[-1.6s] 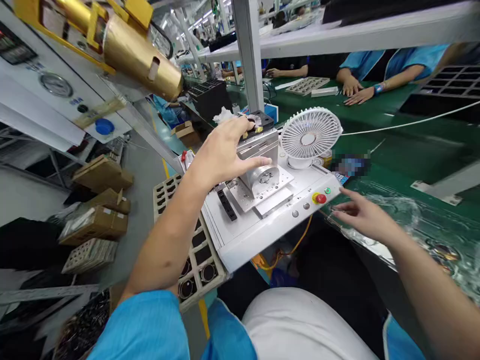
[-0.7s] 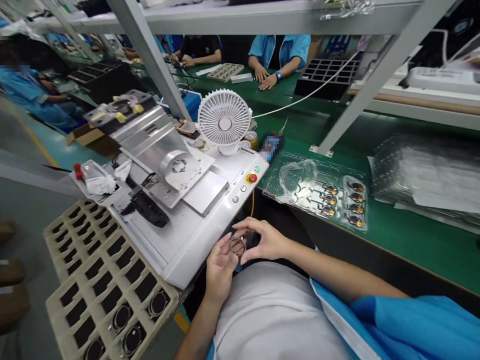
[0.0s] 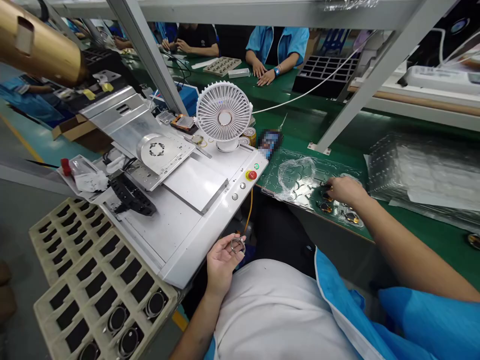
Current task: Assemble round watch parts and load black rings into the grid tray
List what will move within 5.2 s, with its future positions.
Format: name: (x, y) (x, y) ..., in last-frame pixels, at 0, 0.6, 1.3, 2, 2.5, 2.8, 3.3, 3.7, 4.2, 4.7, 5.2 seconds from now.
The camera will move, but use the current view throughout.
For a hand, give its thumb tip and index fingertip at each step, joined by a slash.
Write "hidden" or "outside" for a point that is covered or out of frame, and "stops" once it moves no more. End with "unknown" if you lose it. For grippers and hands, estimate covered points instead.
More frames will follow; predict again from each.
silver round watch case: (237, 247) (244, 257) (225, 261) (235, 263) (238, 264) (235, 262) (220, 256) (219, 258) (220, 257) (222, 257) (210, 253)
round black watch screen with gold flex cable: (327, 187) (277, 198) (205, 245) (203, 243) (211, 237) (217, 240) (202, 266) (206, 265) (209, 260) (210, 261) (192, 265)
left hand: (242, 252)/(233, 237) (255, 271)/(243, 236) (226, 274)/(224, 234) (246, 272)/(217, 235) (253, 282)/(231, 242) (241, 270)/(236, 244) (227, 271)/(212, 248) (229, 274)/(211, 250) (229, 273)/(210, 249) (235, 268)/(213, 252) (218, 262)/(207, 245)
right hand: (331, 190)/(328, 187) (276, 204)/(271, 191) (228, 226)/(232, 229) (221, 234)/(222, 226) (222, 232)/(228, 230) (224, 239)/(229, 235) (217, 263)/(232, 248) (217, 264)/(227, 246) (214, 263)/(224, 243) (212, 265)/(234, 254) (218, 190)/(233, 192)

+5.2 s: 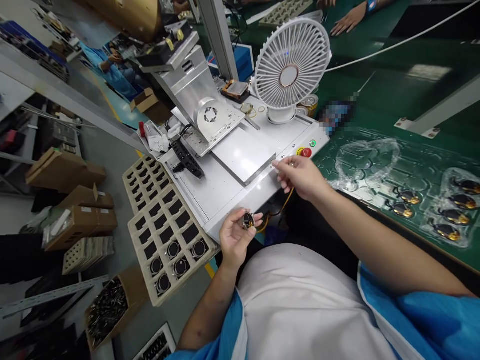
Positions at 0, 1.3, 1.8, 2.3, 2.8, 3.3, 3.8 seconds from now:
silver round watch case: (248, 220) (266, 218) hidden hidden hidden hidden hidden
silver round watch case: hidden hidden hidden (210, 46) (204, 61) (296, 96) (311, 168)
silver round watch case: (199, 249) (199, 249) (199, 249) (200, 251) (172, 215) (188, 59) (185, 39)
round black watch screen with gold flex cable: (248, 220) (266, 218) hidden hidden hidden hidden hidden
left hand: (255, 229)/(246, 212) (276, 233)/(257, 206) (269, 245)/(266, 236) (212, 257)/(205, 246) (174, 229)/(180, 225) (217, 57)/(204, 69) (228, 138)/(203, 91)
right hand: (264, 161)/(279, 166) (263, 218)/(274, 216) unknown

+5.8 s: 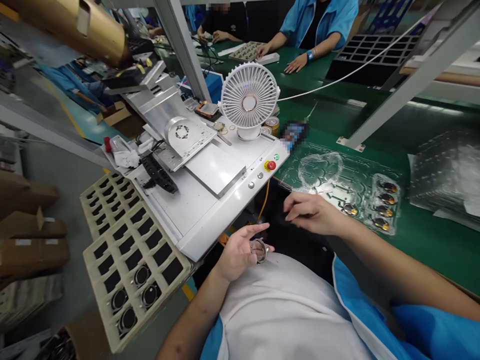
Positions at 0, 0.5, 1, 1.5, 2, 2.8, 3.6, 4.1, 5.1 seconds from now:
silver round watch case: (258, 250) (238, 252) (237, 249) (232, 248) (249, 251) (250, 253) (234, 246) (233, 244) (224, 236)
round black watch screen with gold flex cable: (289, 213) (223, 217) (225, 226) (222, 222) (228, 222) (240, 223) (230, 246) (231, 244) (219, 239)
left hand: (255, 261)/(261, 228) (235, 269)/(230, 220) (233, 266)/(230, 220) (228, 260)/(227, 219) (257, 263)/(235, 225) (258, 268)/(243, 234) (241, 264)/(224, 237) (239, 260)/(224, 235) (232, 245)/(219, 226)
right hand: (291, 215)/(291, 222) (238, 215)/(229, 211) (243, 218)/(238, 226) (236, 171)/(246, 172) (231, 221)/(232, 214) (239, 224)/(245, 224) (231, 249)/(240, 235) (224, 249)/(238, 232) (236, 167)/(251, 173)

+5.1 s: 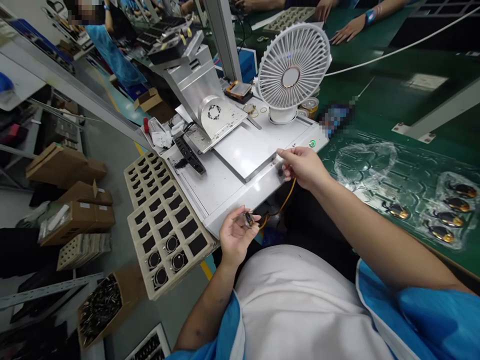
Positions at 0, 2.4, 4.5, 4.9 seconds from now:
silver round watch case: hidden (222, 47) (280, 222) (268, 231)
silver round watch case: (172, 243) (174, 244) (204, 61) hidden
left hand: (256, 228)/(245, 209) (181, 246)/(177, 241) (281, 242)/(274, 215) (274, 235)/(268, 216)

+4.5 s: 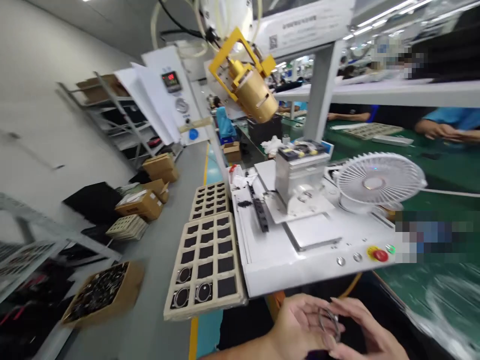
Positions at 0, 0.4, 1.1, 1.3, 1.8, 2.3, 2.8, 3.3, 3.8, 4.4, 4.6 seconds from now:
silver round watch case: (329, 323) (307, 324) (316, 335) outside (317, 348) (318, 350) (310, 333) (321, 346) (322, 350) (305, 334) (298, 314)
round black watch screen with gold flex cable: hidden outside outside (396, 341) (326, 287) (325, 293) (324, 289) (329, 289) (335, 290) (330, 301) (332, 309)
left hand: (333, 351)/(325, 306) (322, 334)/(316, 303) (335, 350)/(332, 319) outside/(356, 334) outside/(321, 298) outside/(316, 292) (318, 349)/(315, 290) outside/(321, 293) outside/(327, 310) (316, 350)/(323, 318) (311, 334)/(303, 295)
right hand: (325, 341)/(328, 306) (397, 315)/(395, 302) outside (400, 352)/outside (332, 296)/(323, 283) (331, 298)/(332, 304) (343, 235)/(352, 240) (326, 287)/(320, 284) (328, 292)/(329, 294) (323, 302)/(330, 307) (320, 312)/(328, 318)

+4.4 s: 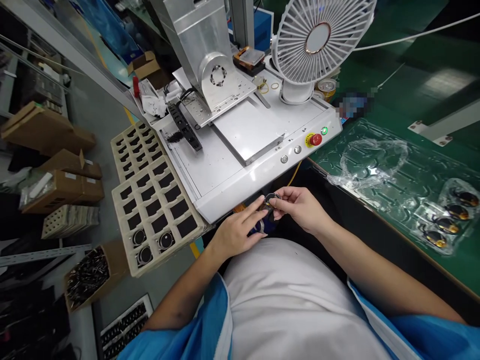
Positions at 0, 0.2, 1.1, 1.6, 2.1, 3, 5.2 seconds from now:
silver round watch case: (260, 226) (253, 217) (256, 223) (257, 222) (240, 211) (258, 210) hidden
round black watch screen with gold flex cable: (270, 202) (270, 210) (256, 223) (257, 222) (240, 211) (258, 210) hidden
left hand: (266, 234)/(269, 213) (259, 231)/(250, 206) (261, 239)/(247, 211) (264, 236)/(248, 213) (245, 219)/(235, 204) (269, 222)/(246, 194) (174, 246)/(174, 240)
right hand: (266, 204)/(273, 203) (263, 213)/(272, 212) (254, 225)/(264, 213) (249, 225)/(266, 222) (247, 190)/(258, 188) (278, 133)/(289, 146) (285, 82)/(288, 68)

